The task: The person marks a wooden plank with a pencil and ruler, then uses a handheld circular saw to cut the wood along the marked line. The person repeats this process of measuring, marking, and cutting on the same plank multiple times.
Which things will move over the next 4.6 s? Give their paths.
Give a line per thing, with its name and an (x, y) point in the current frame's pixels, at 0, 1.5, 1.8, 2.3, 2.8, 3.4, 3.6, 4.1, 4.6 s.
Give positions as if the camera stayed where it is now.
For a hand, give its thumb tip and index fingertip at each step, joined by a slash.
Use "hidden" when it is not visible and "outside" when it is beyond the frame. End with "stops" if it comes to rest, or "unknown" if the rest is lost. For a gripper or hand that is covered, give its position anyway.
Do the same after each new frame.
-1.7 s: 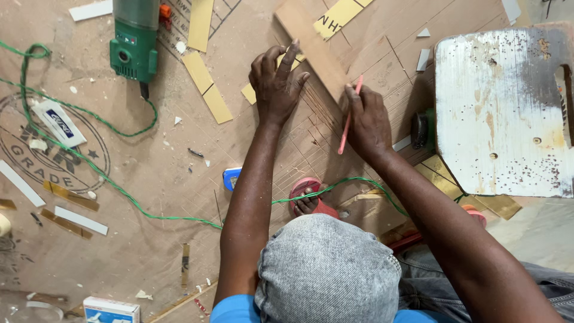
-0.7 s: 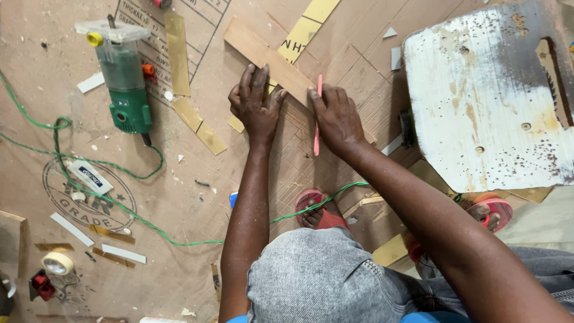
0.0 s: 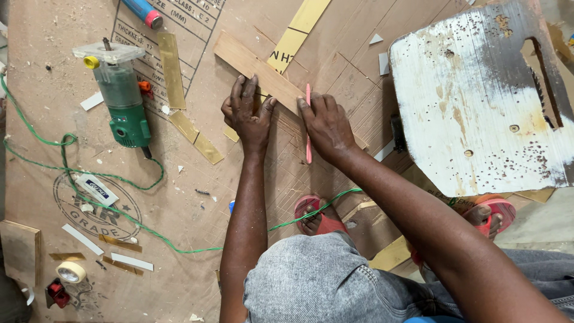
left hand: (278, 101)/(256, 77) (277, 101)/(255, 78) (276, 101)/(255, 78) (275, 102)/(254, 78) (275, 101)/(254, 78) (289, 101)/(253, 72) (292, 105)/(253, 67) (293, 112)/(256, 67) (288, 112)/(254, 65)

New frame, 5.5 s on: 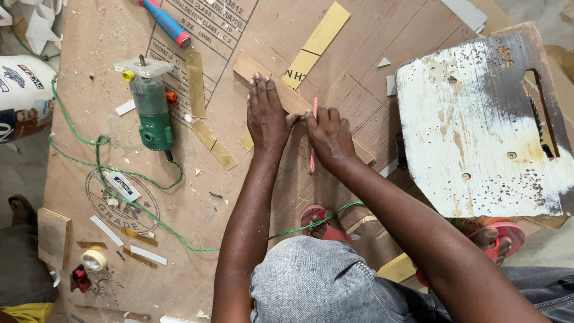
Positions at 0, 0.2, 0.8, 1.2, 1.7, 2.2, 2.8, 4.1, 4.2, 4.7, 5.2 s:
pink pencil: (313, 135) (313, 135) (313, 134) (313, 133) (314, 134) (313, 134) (313, 133) (313, 132) (313, 133) (316, 142) (284, 163)
left hand: (300, 117)/(267, 79) (298, 115)/(264, 75) (300, 117)/(262, 78) (300, 118)/(262, 78) (299, 119)/(261, 77) (298, 121)/(261, 78) (298, 119)/(261, 79) (299, 117)/(264, 77) (299, 122)/(264, 80) (307, 121)/(262, 83) (313, 125)/(266, 82)
right hand: (320, 130)/(311, 111) (317, 130)/(311, 113) (318, 129)/(311, 109) (318, 130)/(310, 109) (318, 129)/(311, 110) (319, 129)/(310, 110) (319, 131)/(311, 110) (320, 127)/(311, 108) (317, 127)/(311, 110) (320, 137)/(311, 120) (316, 223)/(312, 203)

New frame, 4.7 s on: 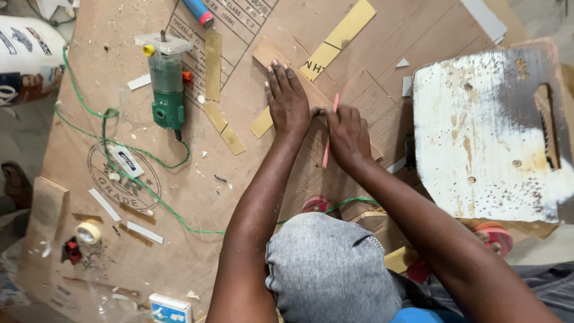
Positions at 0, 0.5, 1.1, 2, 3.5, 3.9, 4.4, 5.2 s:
wooden plank: (317, 99) (320, 102) (315, 102) (319, 98) (341, 105) (339, 106) (342, 105) (343, 103)
pink pencil: (330, 131) (299, 148) (261, 169) stops
green circular saw with white base plate: (486, 135) (486, 135) (488, 141) (496, 94) (386, 80) (382, 78) (384, 88) (386, 85)
left hand: (321, 110)/(282, 65) (327, 114)/(286, 66) (325, 115)/(283, 65) (329, 113)/(287, 60) (332, 104)/(292, 56) (335, 105)/(292, 56) (335, 102)/(294, 53) (336, 100)/(293, 52)
right hand: (335, 127)/(328, 109) (324, 211)/(320, 192) (529, 167)/(507, 170) outside (411, 107)/(413, 84) (408, 107)/(408, 85) (416, 118)/(417, 99) (419, 118)/(422, 98)

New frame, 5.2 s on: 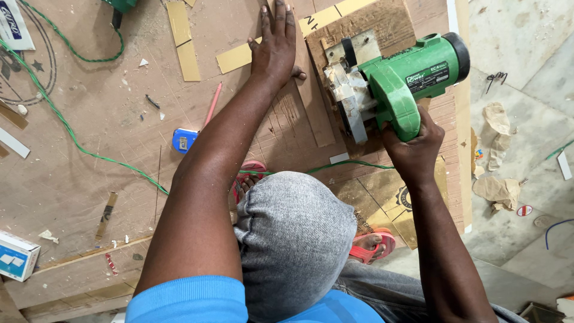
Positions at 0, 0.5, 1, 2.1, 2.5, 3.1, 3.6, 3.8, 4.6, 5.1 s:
wooden plank: (308, 85) (306, 85) (294, 83) (286, 74) (287, 74) (280, 67) (286, 71) (292, 82) (297, 77) (300, 85)
green circular saw with white base plate: (387, 83) (384, 74) (378, 69) (377, 59) (370, 48) outside (397, 11) (471, 49) (457, 140) (443, 146)
gold laminate strip marked HM with white back: (332, 13) (332, 13) (332, 13) (332, 13) (332, 13) (332, 13) (332, 13) (332, 13) (332, 13) (341, 28)
left hand: (302, 79)/(286, 8) (304, 81)/(286, 6) (300, 80)/(280, 6) (279, 54)/(284, 12) (287, 72)/(288, 17) (302, 91)/(288, 24) (304, 88)/(291, 17) (304, 91)/(296, 18) (310, 78)/(300, 2) (331, 37)/(324, 11)
right hand: (387, 124)/(396, 109) (384, 114)/(391, 103) (363, 116)/(371, 104) (360, 110)/(365, 110) (354, 95)/(360, 97) (345, 40)/(347, 33) (422, 11)/outside (512, 89)/(504, 90) (434, 190)/(431, 183) (424, 187)/(418, 179)

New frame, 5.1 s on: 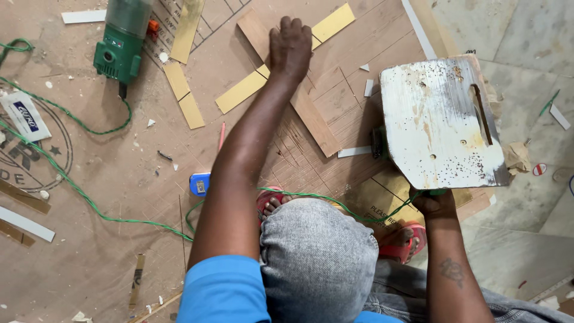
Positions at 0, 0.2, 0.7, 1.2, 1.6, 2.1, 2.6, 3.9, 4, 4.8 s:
wooden plank: (296, 92) (296, 92) (296, 92) (296, 92) (296, 92) (296, 92) (275, 104) (297, 108) (300, 106) (312, 146)
green circular saw with white base plate: (439, 124) (441, 124) (420, 138) (417, 129) (426, 129) (420, 137) stops
gold laminate strip marked HM with white back: (330, 25) (338, 27) (245, 41) (224, 113) (209, 116) (159, 155) (43, 277) (185, 202) (201, 190) (72, 233)
left hand: (312, 55)/(300, 36) (304, 40)/(303, 21) (249, 55)/(244, 46) (247, 87)/(245, 78) (249, 100)/(244, 90) (239, 116)/(238, 109) (164, 195)/(164, 193) (217, 144)/(218, 139) (227, 132)/(228, 126) (128, 209)/(127, 212)
right hand: (436, 162)/(428, 156) (434, 163)/(427, 158) (422, 174)/(411, 173) (443, 150)/(425, 145) (441, 162)/(423, 151) (360, 178)/(361, 164) (319, 162)/(313, 145) (334, 147)/(330, 121) (334, 149)/(337, 119) (342, 192)/(347, 171)

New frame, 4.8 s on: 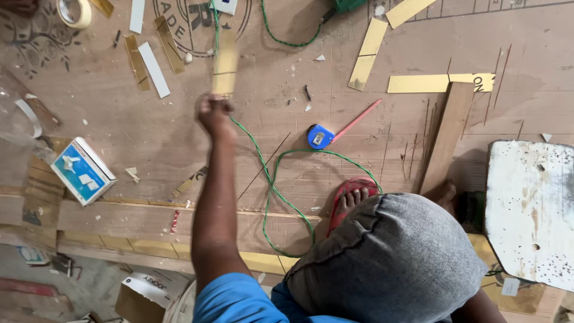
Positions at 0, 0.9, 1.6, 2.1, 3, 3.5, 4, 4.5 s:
wooden plank: (446, 144) (459, 148) (466, 157) outside stops
gold laminate strip marked HM with white back: (224, 65) (149, 84) stops
gold laminate strip marked ON: (439, 83) (439, 83) (442, 65) (461, 82) (477, 100) (465, 127) (435, 148) (412, 107)
left hand: (217, 95)/(215, 97) (368, 115)/(368, 96) (409, 76)/(404, 69) (435, 110)/(431, 101) (448, 133)/(441, 122) (426, 145)/(424, 136) (403, 161)/(405, 157) (428, 144)/(428, 137)
right hand: (404, 208)/(422, 193) (409, 202)/(435, 199) (405, 195)/(416, 205) (474, 133)/(468, 125) (468, 136)/(466, 134) (501, 129)/(494, 129) (528, 133)/(515, 133) (432, 149)/(449, 129)

